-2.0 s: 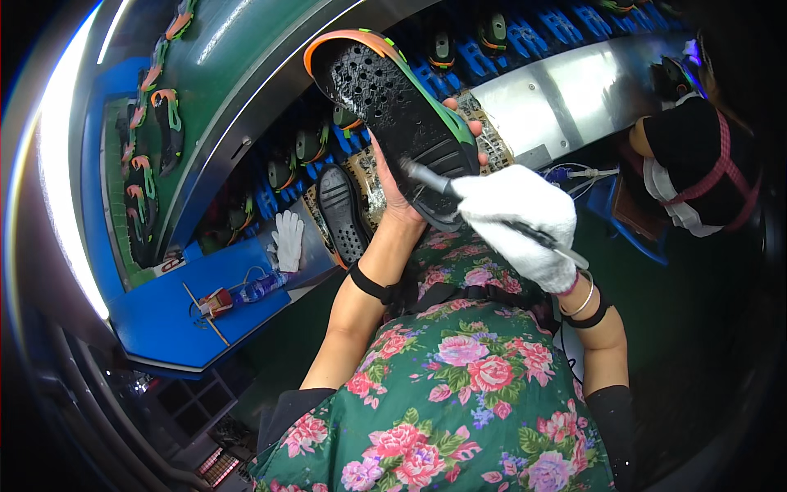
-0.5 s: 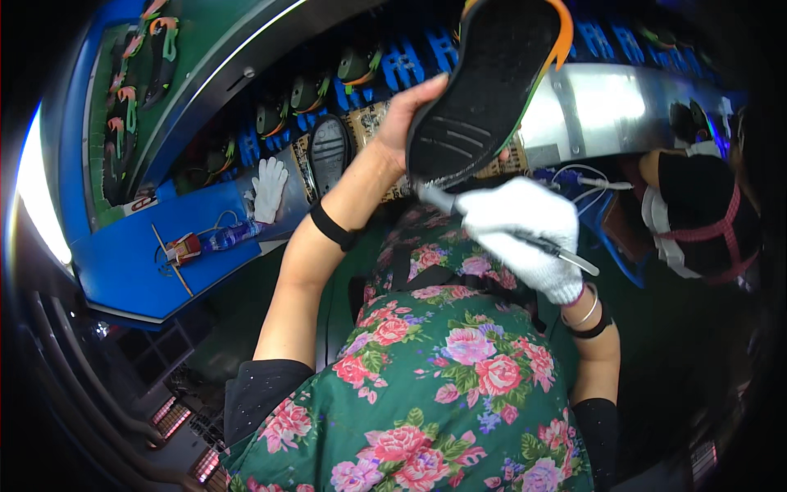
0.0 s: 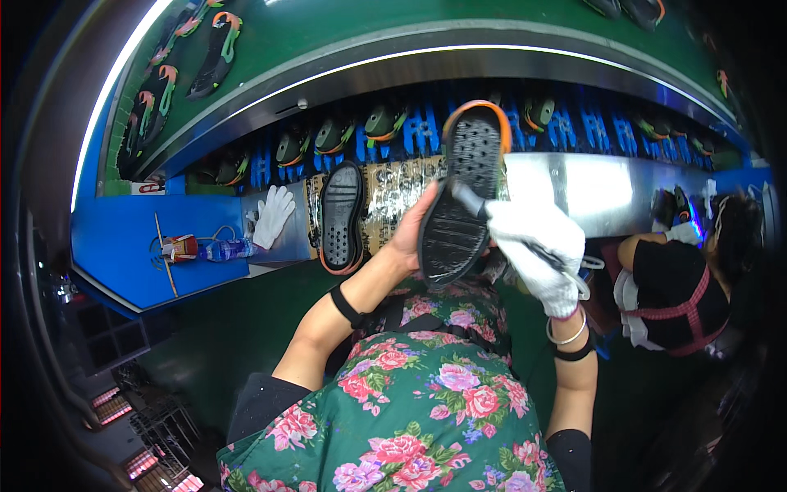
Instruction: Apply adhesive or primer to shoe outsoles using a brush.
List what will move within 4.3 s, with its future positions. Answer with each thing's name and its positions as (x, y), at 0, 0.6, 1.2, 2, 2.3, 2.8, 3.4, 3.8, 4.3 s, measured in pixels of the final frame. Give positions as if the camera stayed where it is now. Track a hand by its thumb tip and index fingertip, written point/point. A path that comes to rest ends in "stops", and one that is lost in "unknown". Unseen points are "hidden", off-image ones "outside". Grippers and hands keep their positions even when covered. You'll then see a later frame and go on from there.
adhesive brush with dark handle: (507, 226) (495, 241) (512, 243) (509, 251) (524, 247) (531, 227) (539, 244) (534, 249) (506, 277)
black outsole with orange-green trim: (464, 197) (364, 104) (265, 35) stops
black outsole with orange-green trim: hidden hidden (417, 13) (474, 271) (478, 238) (498, 237) (484, 236) (481, 228) (481, 214)
left hand: (425, 179)/(482, 190) (233, 85)/(279, 57) (415, 9)/(394, 2) (441, 223)/(493, 253) (428, 195)/(506, 222) (450, 205)/(517, 213) (435, 203)/(505, 205) (435, 196)/(506, 208) (431, 181)/(513, 227)
right hand: (505, 232)/(504, 218) (489, 245)/(490, 228) (510, 245)/(512, 231) (506, 263)/(511, 245) (515, 252)/(521, 240) (511, 255)/(513, 228) (521, 274)/(526, 256) (515, 275)/(517, 252) (501, 286)/(501, 269)

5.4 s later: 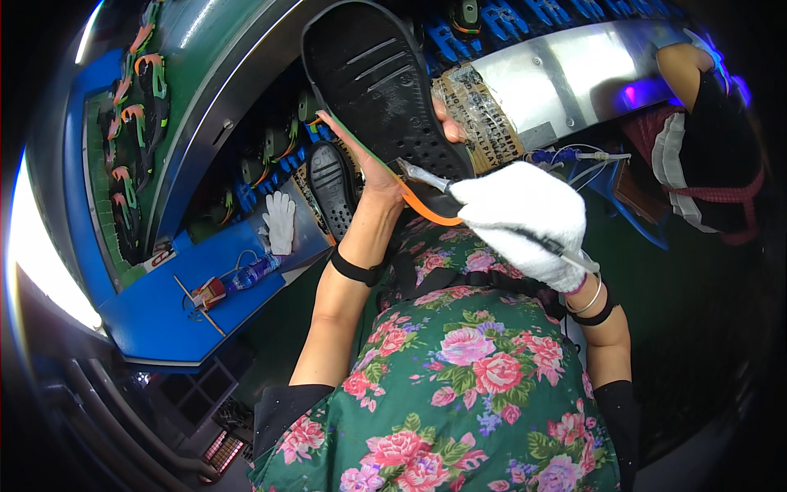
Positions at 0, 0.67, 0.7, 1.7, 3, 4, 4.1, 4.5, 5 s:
adhesive brush with dark handle: (486, 212) (493, 220) (496, 215) (503, 204) (560, 167) (525, 100) (518, 102) (494, 147) (512, 156)
black outsole with orange-green trim: (387, 111) (377, 101) (376, 101) (418, 92) (469, 130) (475, 118) (486, 122) (472, 111) (432, 91)
left hand: (319, 119)/(428, 97) (333, 109)/(421, 104) (332, 109)/(420, 103) (308, 104)/(448, 73) (442, 114)/(484, 110) (433, 118)/(498, 105) (439, 125)/(497, 114) (435, 106)/(514, 99) (390, 92)/(484, 66)
right hand: (475, 223)/(471, 215) (485, 227)/(478, 212) (486, 226)/(479, 211) (497, 212)/(489, 197) (528, 164)/(521, 139) (527, 140)/(496, 102) (511, 154)/(481, 108) (487, 176)/(461, 145) (496, 167)/(487, 149)

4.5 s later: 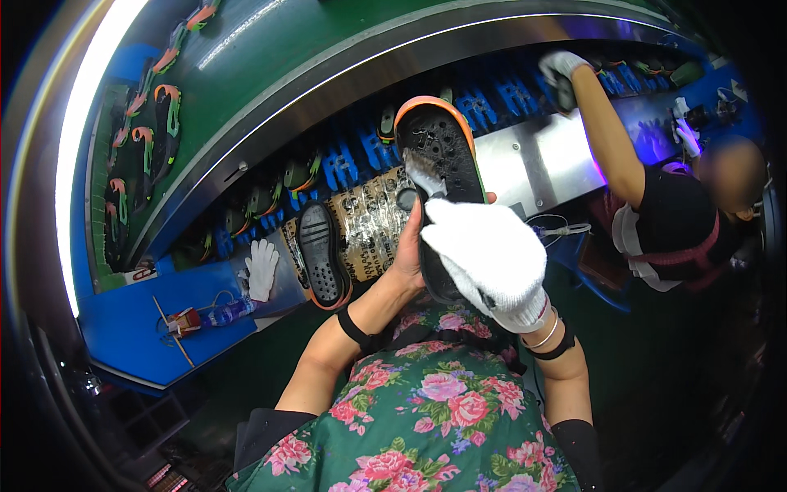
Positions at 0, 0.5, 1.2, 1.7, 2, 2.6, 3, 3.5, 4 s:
adhesive brush with dark handle: (457, 234) (470, 242) (471, 253) (464, 290) (471, 275) (465, 293) (487, 281) (498, 220) (519, 226)
black outsole with orange-green trim: (443, 197) (414, 179) (401, 171) (425, 173) (438, 177) (479, 186) (464, 182) (452, 194) (310, 157)
left hand: (414, 191)/(478, 188) (380, 176)/(458, 161) (367, 165)/(455, 151) (371, 159)/(460, 154) (390, 157)/(470, 159) (430, 169)/(476, 182) (428, 162)/(478, 178) (422, 175)/(470, 181) (247, 210)/(353, 137)
right hand: (449, 254)/(433, 231) (457, 249)/(452, 237) (465, 269)/(459, 259) (455, 303)/(446, 296) (461, 294)/(452, 284) (465, 318)/(458, 311) (477, 288)/(473, 278) (488, 244)/(471, 226) (531, 234)/(536, 218)

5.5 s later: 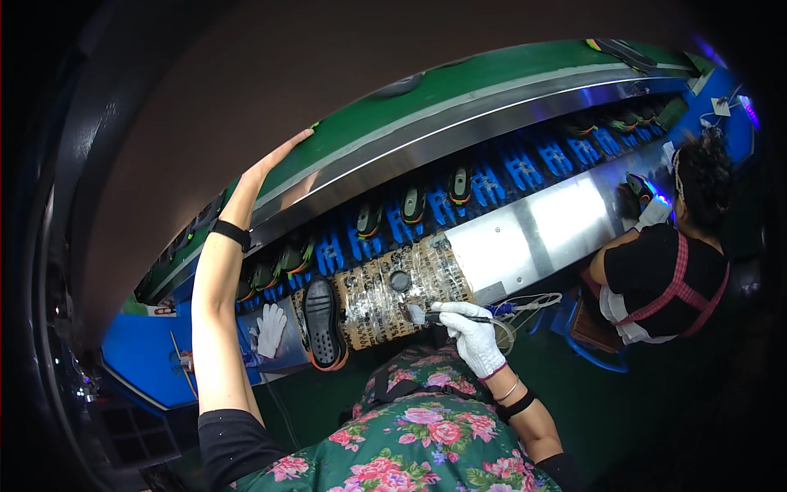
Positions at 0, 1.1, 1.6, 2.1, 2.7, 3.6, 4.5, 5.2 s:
adhesive brush with dark handle: (455, 316) (496, 303) (435, 327) (433, 324) (446, 297) (421, 338) (435, 329) (438, 348)
black outsole with orange-green trim: (314, 125) (329, 274) (408, 356) (410, 318) (428, 315) (412, 300) (407, 297) (403, 285)
left hand: (296, 127)/(299, 107) (257, 217)/(269, 203) (357, 300)/(432, 317) (369, 290)/(429, 282) (384, 290)/(449, 279) (375, 293)/(443, 293) (358, 270)/(433, 274) (344, 264)/(427, 267)
right hand: (444, 318)/(441, 307) (502, 308)/(500, 291) (429, 335)/(425, 320) (426, 325)/(419, 315) (447, 319)/(435, 303) (420, 348)/(406, 332) (433, 347)/(423, 336) (435, 360)/(423, 351)

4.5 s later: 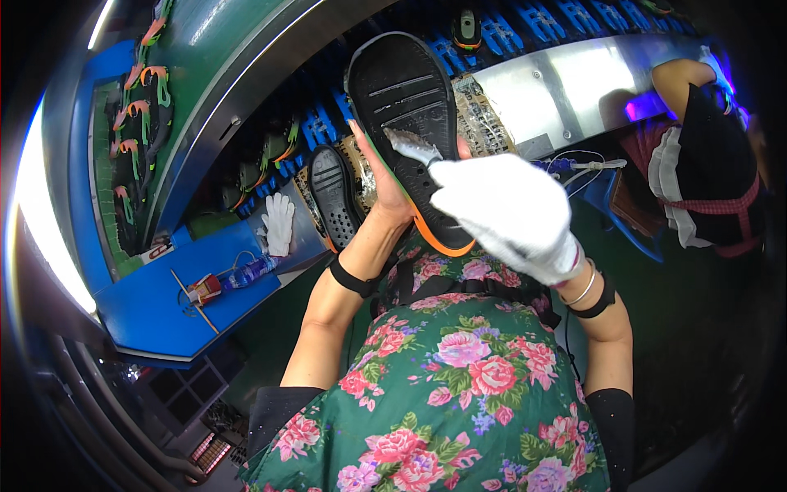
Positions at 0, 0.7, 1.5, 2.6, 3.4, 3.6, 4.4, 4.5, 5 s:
adhesive brush with dark handle: (461, 184) (470, 214) (495, 221) (509, 202) (488, 211) (478, 236) (525, 160) (515, 163) (519, 142)
black outsole with orange-green trim: (412, 141) (395, 121) (388, 110) (385, 94) (470, 112) (480, 132) (462, 138) (462, 142) (455, 122)
left hand: (337, 130)/(442, 114) (316, 126)/(432, 104) (305, 118)/(428, 106) (294, 116)/(428, 86) (391, 63)/(481, 83) (435, 66)/(490, 98) (444, 141)/(470, 138) (426, 147)/(463, 144) (415, 121)/(482, 107)
right hand: (462, 214)/(446, 197) (467, 232)/(449, 221) (480, 232)/(470, 216) (495, 204)/(498, 196) (485, 240)/(474, 229) (479, 256)/(460, 250) (510, 164)/(499, 148) (504, 171)/(496, 158) (513, 165)/(502, 135)

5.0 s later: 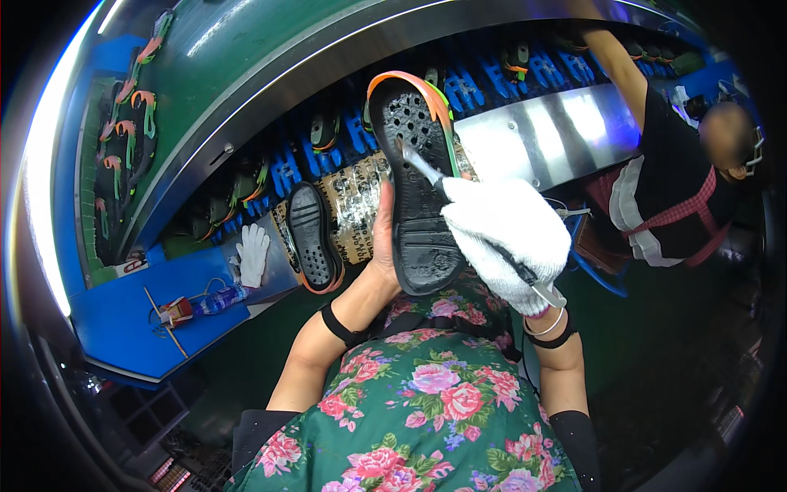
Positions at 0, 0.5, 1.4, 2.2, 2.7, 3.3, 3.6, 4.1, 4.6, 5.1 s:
adhesive brush with dark handle: (470, 212) (458, 207) (444, 249) (463, 253) (441, 266) (439, 243) (452, 244) (490, 148) (506, 219) (471, 218)
black outsole with orange-green trim: (418, 182) (426, 188) (393, 155) (385, 150) (436, 152) (444, 142) (432, 144) (427, 190) (282, 131) (238, 26)
left hand: (381, 181)/(445, 167) (384, 188)/(447, 183) (354, 161)/(448, 148) (327, 147)/(438, 141) (375, 138)/(432, 145) (381, 130)/(427, 132) (374, 127)/(437, 132) (395, 174)/(451, 182) (202, 188)/(310, 114) (196, 100)/(208, 87)
right hand: (464, 231)/(454, 207) (453, 247)/(439, 210) (437, 262)/(423, 248) (450, 261)/(442, 252) (445, 294)/(418, 279) (441, 279)/(417, 265) (442, 262)/(436, 253) (485, 161)/(470, 138) (511, 229)/(515, 217) (460, 220)/(455, 206)

